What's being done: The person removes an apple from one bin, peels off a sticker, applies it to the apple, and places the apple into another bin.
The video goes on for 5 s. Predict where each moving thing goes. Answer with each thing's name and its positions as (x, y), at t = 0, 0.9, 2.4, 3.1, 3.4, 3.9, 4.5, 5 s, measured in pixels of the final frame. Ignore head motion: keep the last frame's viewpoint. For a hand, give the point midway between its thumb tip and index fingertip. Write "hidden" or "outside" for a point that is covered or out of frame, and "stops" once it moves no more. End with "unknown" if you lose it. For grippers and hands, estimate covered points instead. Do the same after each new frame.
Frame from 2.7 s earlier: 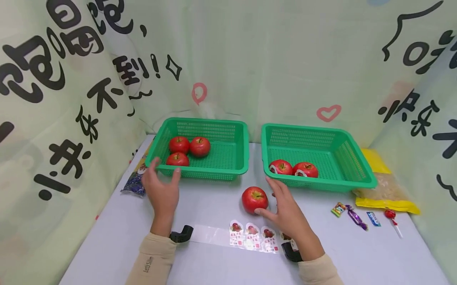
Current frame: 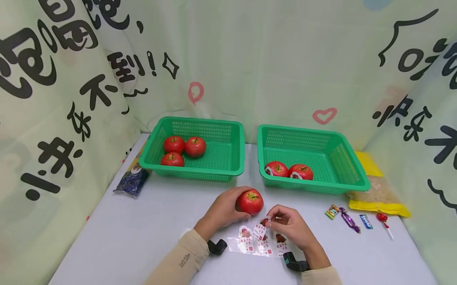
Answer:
red apple: (251, 202) (242, 194) (244, 198) (245, 200) (246, 199) (247, 200) (270, 208) (285, 205)
white and red fruit sticker: (261, 230) (256, 202) (252, 204) (251, 204) (251, 200) (251, 200) (279, 211) (295, 213)
left hand: (256, 200) (247, 187) (251, 194) (253, 197) (252, 195) (252, 196) (269, 187) (272, 166)
right hand: (272, 219) (264, 194) (262, 194) (261, 194) (259, 196) (258, 200) (279, 204) (294, 201)

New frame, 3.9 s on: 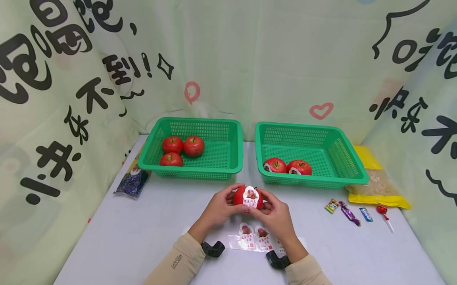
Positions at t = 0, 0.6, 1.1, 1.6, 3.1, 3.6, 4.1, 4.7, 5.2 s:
red apple: (247, 198) (270, 205) (285, 201) (327, 158) (323, 170) stops
white and red fruit sticker: (251, 198) (279, 208) (295, 209) (327, 163) (321, 175) stops
left hand: (252, 194) (268, 184) (271, 163) (272, 164) (272, 164) (265, 171) (162, 162) (159, 163) (159, 164)
right hand: (258, 197) (279, 200) (294, 197) (329, 157) (305, 179) (285, 196) (271, 199) (201, 147) (196, 151)

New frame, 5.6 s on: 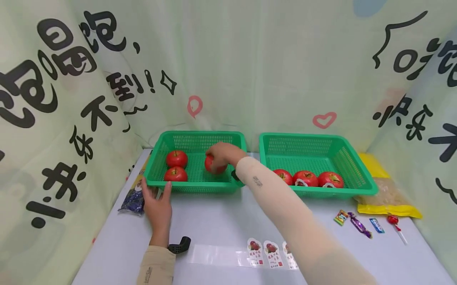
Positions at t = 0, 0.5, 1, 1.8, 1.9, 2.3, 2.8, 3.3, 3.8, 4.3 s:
red apple: (214, 163) (252, 207) (262, 217) stops
white and red fruit sticker: (255, 252) (255, 252) (255, 252) (255, 252) (255, 252) (255, 252) (255, 252) (255, 253) (259, 255) (270, 247)
right hand: (215, 161) (259, 200) (266, 214) (278, 213) (283, 212) (286, 219) (257, 239) (259, 245) (269, 246) (284, 238)

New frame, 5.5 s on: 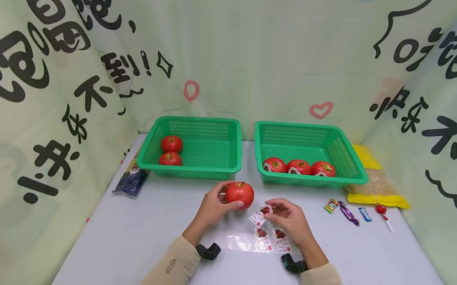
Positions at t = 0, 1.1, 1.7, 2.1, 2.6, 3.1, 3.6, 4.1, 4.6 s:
red apple: (240, 196) (241, 198) (242, 199) (244, 200) stops
white and red fruit sticker: (261, 215) (251, 203) (249, 202) (250, 204) (247, 208) (250, 207) (250, 201) (250, 198) (250, 197)
left hand: (245, 190) (246, 193) (247, 194) (249, 195) stops
right hand: (271, 207) (256, 196) (258, 190) (260, 194) stops

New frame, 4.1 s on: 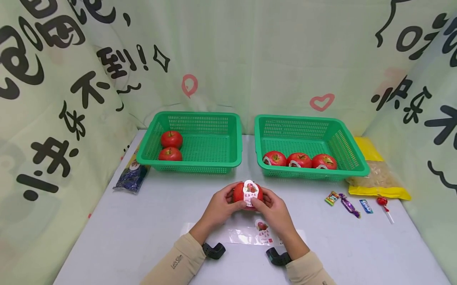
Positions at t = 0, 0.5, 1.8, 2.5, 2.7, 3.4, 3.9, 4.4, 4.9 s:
red apple: (248, 196) (248, 195) (293, 187) (278, 141) (276, 143) stops
white and red fruit sticker: (251, 193) (251, 192) (305, 193) (274, 143) (270, 144) stops
left hand: (251, 191) (252, 190) (271, 158) (271, 160) (271, 160) (271, 160) (269, 163) (167, 157) (157, 159)
right hand: (259, 191) (258, 192) (300, 181) (280, 139) (277, 141) (282, 171) (279, 193) (281, 193) (222, 156)

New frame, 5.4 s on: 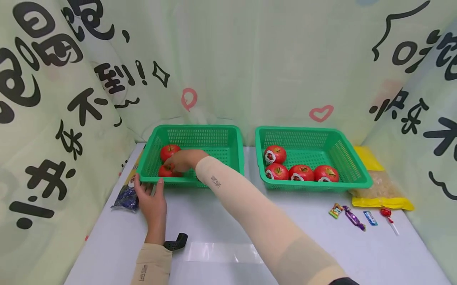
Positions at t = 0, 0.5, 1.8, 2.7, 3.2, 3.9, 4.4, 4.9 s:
red apple: (169, 171) (171, 170) (257, 209) (253, 203) stops
right hand: (176, 167) (175, 170) (262, 200) (276, 212) (268, 231) (269, 241) stops

